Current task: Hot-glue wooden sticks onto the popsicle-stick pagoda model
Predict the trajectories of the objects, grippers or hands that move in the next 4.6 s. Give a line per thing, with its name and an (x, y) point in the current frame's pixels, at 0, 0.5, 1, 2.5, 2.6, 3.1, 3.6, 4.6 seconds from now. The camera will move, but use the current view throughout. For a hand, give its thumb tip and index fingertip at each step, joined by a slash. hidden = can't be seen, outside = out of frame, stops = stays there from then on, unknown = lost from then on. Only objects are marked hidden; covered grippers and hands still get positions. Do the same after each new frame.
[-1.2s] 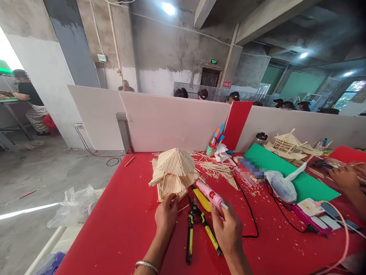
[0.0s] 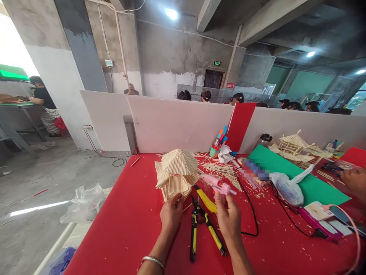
pink hot glue gun: (218, 186) (274, 211) (244, 205) stops
left hand: (181, 198)/(182, 195) (176, 197)/(177, 197) (163, 198)/(164, 193) (179, 204)/(182, 198) (179, 204)/(183, 198) (176, 204)/(181, 200) (177, 203)/(182, 200) (169, 196)/(169, 192)
right hand: (218, 194)/(216, 192) (267, 217)/(271, 213) (245, 214)/(243, 218) (181, 192)/(181, 189) (181, 193)/(180, 188) (191, 193)/(185, 189) (183, 199)/(181, 197) (187, 197)/(185, 197)

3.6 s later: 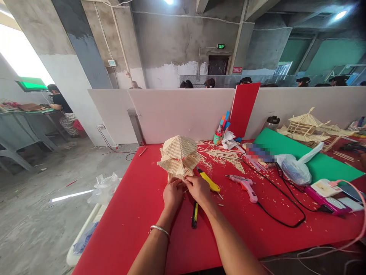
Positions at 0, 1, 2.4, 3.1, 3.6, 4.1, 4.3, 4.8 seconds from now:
left hand: (180, 184)/(185, 182) (172, 178)/(173, 176) (172, 177)/(174, 175) (172, 179)/(173, 176) (167, 177)/(169, 174) (170, 181)/(170, 173) (170, 177)/(168, 174) (176, 175)/(173, 175)
right hand: (185, 180)/(184, 179) (189, 179)/(188, 179) (191, 177)/(187, 175) (190, 177)/(188, 179) (189, 176)/(188, 177) (190, 175)/(187, 177) (192, 174)/(190, 172) (195, 172)/(192, 169)

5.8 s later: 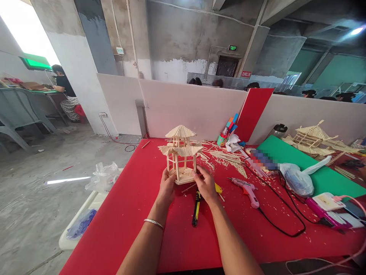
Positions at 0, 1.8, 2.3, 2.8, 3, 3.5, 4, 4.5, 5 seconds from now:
wooden stick pagoda model: (181, 154) (203, 160) (203, 164) (187, 156) (172, 150) (179, 152) (185, 154) (196, 154) (194, 154)
pink hot glue gun: (246, 188) (246, 188) (246, 188) (246, 188) (246, 188) (243, 186) (232, 184) (218, 182) (215, 182)
left hand: (179, 175)/(173, 166) (172, 170)/(183, 165) (182, 171)/(198, 175) (183, 182)/(187, 165) (176, 176)/(172, 161) (180, 177)/(176, 162) (182, 175)/(180, 165) (184, 173)/(177, 164) (184, 172)/(177, 163)
right hand: (194, 171)/(192, 167) (198, 174)/(197, 167) (204, 173)/(203, 171) unknown

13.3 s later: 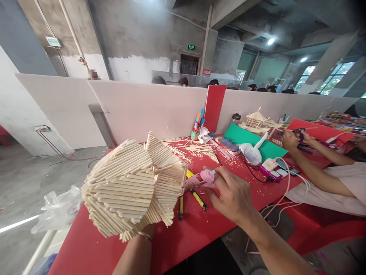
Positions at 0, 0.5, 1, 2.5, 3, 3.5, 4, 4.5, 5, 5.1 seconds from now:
wooden stick pagoda model: hidden hidden (148, 168) (155, 158) (155, 158) (155, 158) (156, 158) stops
pink hot glue gun: (202, 180) (198, 185) (205, 165) (188, 181) stops
right hand: (207, 183)/(204, 170) (207, 188)/(201, 175) (211, 174)/(210, 167) (197, 187)/(194, 180) stops

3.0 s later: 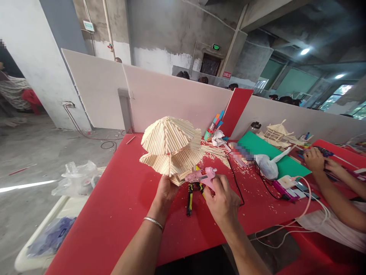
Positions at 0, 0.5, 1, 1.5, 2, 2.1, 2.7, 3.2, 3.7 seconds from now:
wooden stick pagoda model: (171, 149) (172, 149) (172, 149) (173, 149) (173, 149) (175, 150) (181, 148) (165, 153) (171, 158)
left hand: (179, 172)/(180, 158) (179, 172)/(180, 158) (179, 172)/(180, 158) (179, 172)/(179, 157) (179, 171)/(178, 156) (179, 172)/(178, 157) (179, 172)/(172, 160) (170, 173)/(158, 168) (166, 177)/(167, 171)
right hand: (213, 185)/(210, 177) (213, 186)/(209, 179) (213, 185)/(209, 178) (213, 184)/(209, 178) (214, 186)/(209, 179) (212, 185)/(209, 179) (212, 184)/(214, 179) (205, 184)/(205, 179) (212, 189)/(212, 185)

